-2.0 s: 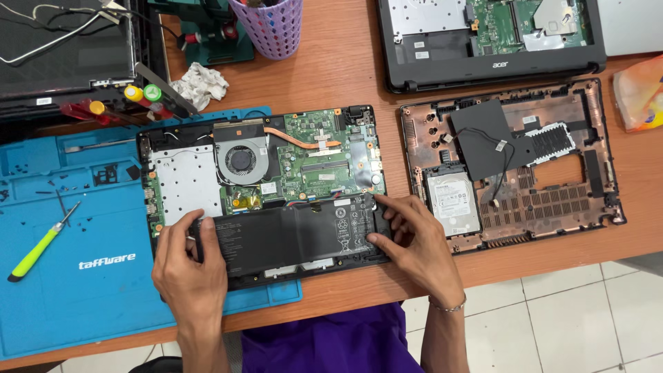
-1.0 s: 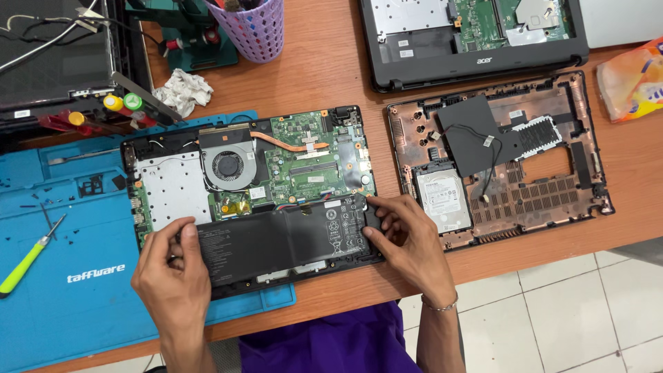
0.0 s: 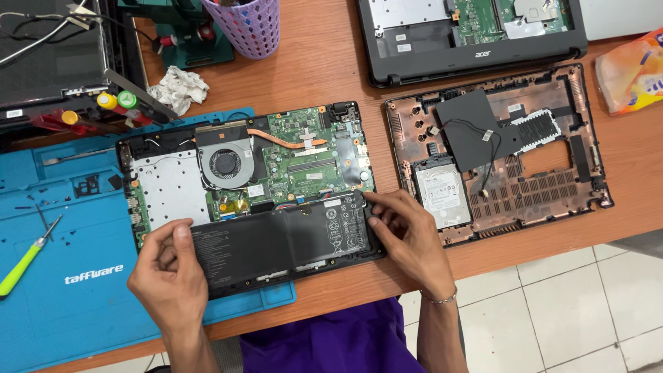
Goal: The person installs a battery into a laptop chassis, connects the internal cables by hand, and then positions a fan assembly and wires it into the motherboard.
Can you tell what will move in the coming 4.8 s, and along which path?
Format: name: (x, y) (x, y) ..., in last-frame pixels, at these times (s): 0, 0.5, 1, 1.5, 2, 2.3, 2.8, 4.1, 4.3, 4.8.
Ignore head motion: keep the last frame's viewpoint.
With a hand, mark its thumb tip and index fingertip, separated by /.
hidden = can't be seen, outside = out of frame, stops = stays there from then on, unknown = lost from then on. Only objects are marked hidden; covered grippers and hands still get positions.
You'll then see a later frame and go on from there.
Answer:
left hand: (183, 226)/(186, 223) (185, 227)/(186, 223) (187, 229)/(183, 225) (186, 228)/(181, 223) (222, 253)/(174, 225) (223, 258)/(174, 232) (218, 263)/(174, 237) (181, 289)/(173, 255) (189, 281)/(173, 248) (269, 246)/(267, 219)
right hand: (371, 222)/(365, 196) (369, 224)/(365, 198) (367, 226)/(367, 201) (366, 227)/(363, 202) (362, 235)/(361, 206) (362, 234)/(361, 206) (360, 238)/(356, 203) (345, 254)/(350, 201) (343, 252)/(347, 201) (330, 218)/(328, 193)

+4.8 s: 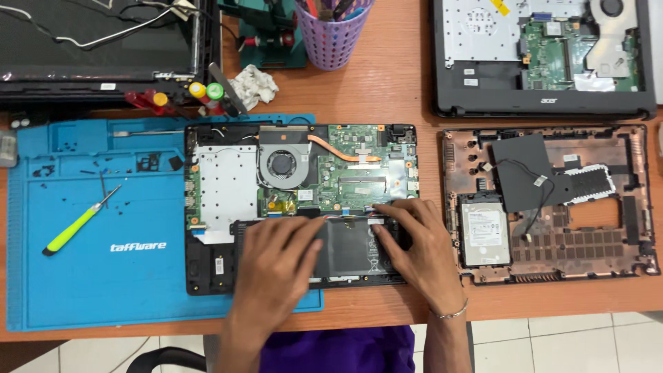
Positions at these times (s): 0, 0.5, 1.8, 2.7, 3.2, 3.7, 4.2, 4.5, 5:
left hand: (316, 246)/(319, 219) (359, 235)/(365, 210) (359, 233)/(366, 209) (362, 238)/(364, 212) (368, 245)/(365, 211) (374, 248)/(366, 212) stops
right hand: (376, 229)/(379, 204) (379, 228)/(375, 206) (384, 231)/(376, 209) (388, 231)/(379, 211) (389, 233)/(380, 211) stops

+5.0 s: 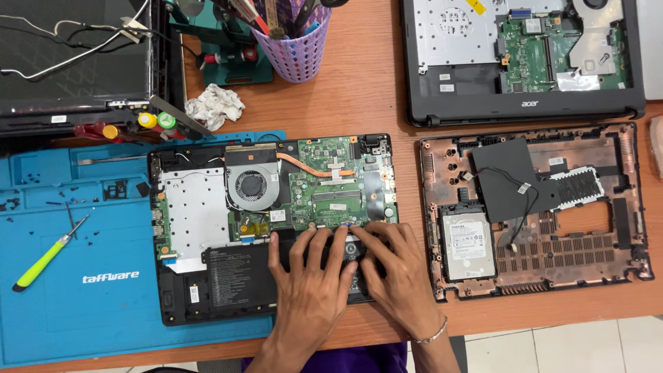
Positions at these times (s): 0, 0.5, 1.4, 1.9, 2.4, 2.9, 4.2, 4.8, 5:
left hand: (355, 267)/(342, 230) (333, 246)/(337, 222) (339, 229)/(341, 221) (327, 231)/(340, 216) (343, 231)/(343, 222) (309, 226)/(323, 207) (287, 270)/(280, 239) (321, 275)/(311, 242) (322, 278)/(313, 243)
right hand: (367, 255)/(358, 226) (363, 235)/(362, 216) (358, 229)/(358, 217) (358, 226)/(357, 217) (359, 229)/(357, 221) (357, 229)/(355, 219) (339, 255)/(323, 239) (362, 255)/(348, 233) (367, 257)/(349, 230)

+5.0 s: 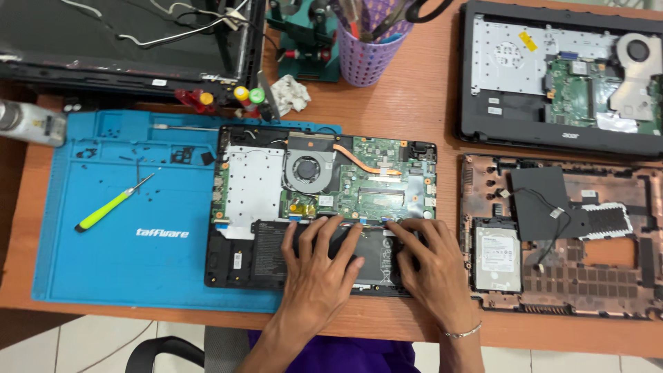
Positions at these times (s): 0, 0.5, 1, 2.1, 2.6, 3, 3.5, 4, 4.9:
thin black cable with connectors: (559, 212) (559, 212) (559, 212) (559, 212) (559, 212) (559, 212) (559, 212) (559, 212) (568, 198)
left hand: (360, 261)/(357, 228) (321, 278)/(308, 237) (291, 274)/(273, 234) (258, 269)/(240, 241) (247, 259)/(227, 230) (252, 255)/(225, 227) (264, 255)/(229, 226) (285, 241)/(286, 251) (506, 201)/(508, 173)
right hand: (404, 249)/(392, 220) (356, 266)/(357, 233) (351, 267)/(354, 236) (384, 258)/(373, 244) (435, 260)/(427, 236) (427, 259)/(455, 228) (429, 256)/(456, 225) (463, 253)/(455, 257) (547, 257)/(558, 250)

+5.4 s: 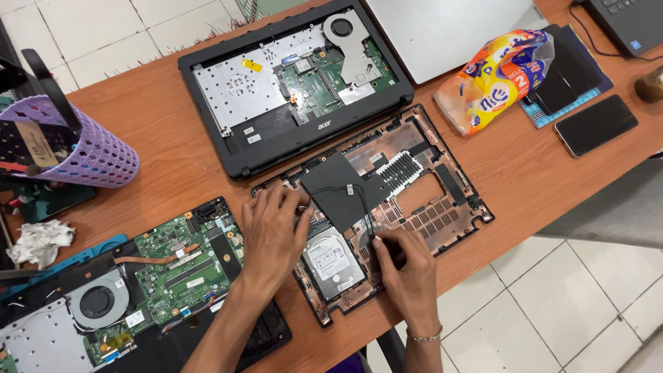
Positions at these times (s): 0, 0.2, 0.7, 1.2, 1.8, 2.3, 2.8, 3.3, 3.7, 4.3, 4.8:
thin black cable with connectors: (352, 189) (343, 189) (280, 211) (212, 261) (103, 324) outside outside outside outside outside outside
left hand: (310, 212)/(302, 202) (303, 220)/(297, 211) (262, 266)/(255, 257) (201, 304)/(218, 304) (75, 362)/(101, 354) outside outside outside outside outside outside
right hand: (376, 242)/(379, 235) (375, 238)/(377, 229) (338, 250)/(337, 239) (246, 292)/(269, 218) (167, 313)/(161, 300) (133, 334)/(115, 326) (97, 344)/(78, 326) (87, 361)/(72, 351) (82, 372)/(60, 368) (84, 367)/(62, 365) (88, 370)/(65, 365)

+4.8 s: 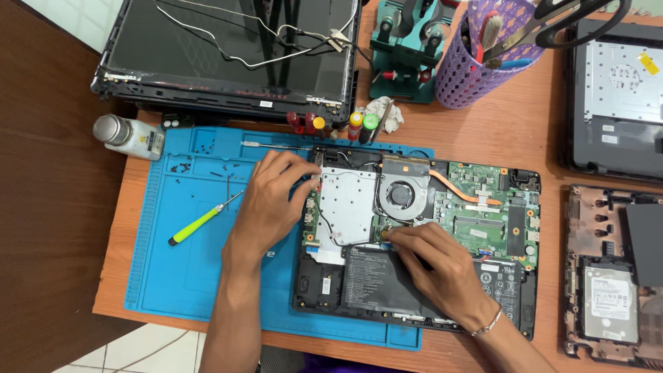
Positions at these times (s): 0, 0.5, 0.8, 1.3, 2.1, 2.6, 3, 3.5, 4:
thin black cable with connectors: (337, 241) (336, 241) (334, 242) (334, 241) (337, 231) (342, 230) (357, 220) (346, 234) (328, 245)
left hand: (316, 183)/(316, 172) (314, 182)/(315, 173) (312, 181)/(310, 175) (311, 182)/(310, 175) (298, 190)/(315, 177) (305, 188)/(316, 177) (322, 188)/(315, 181) stops
right hand: (399, 249)/(393, 234) (395, 253)/(389, 237) (394, 253)/(387, 236) (391, 249)/(386, 232) (345, 244)/(346, 227) (343, 238)/(345, 228) (364, 232)/(362, 217) (360, 251)/(356, 229) (345, 268)/(331, 251)

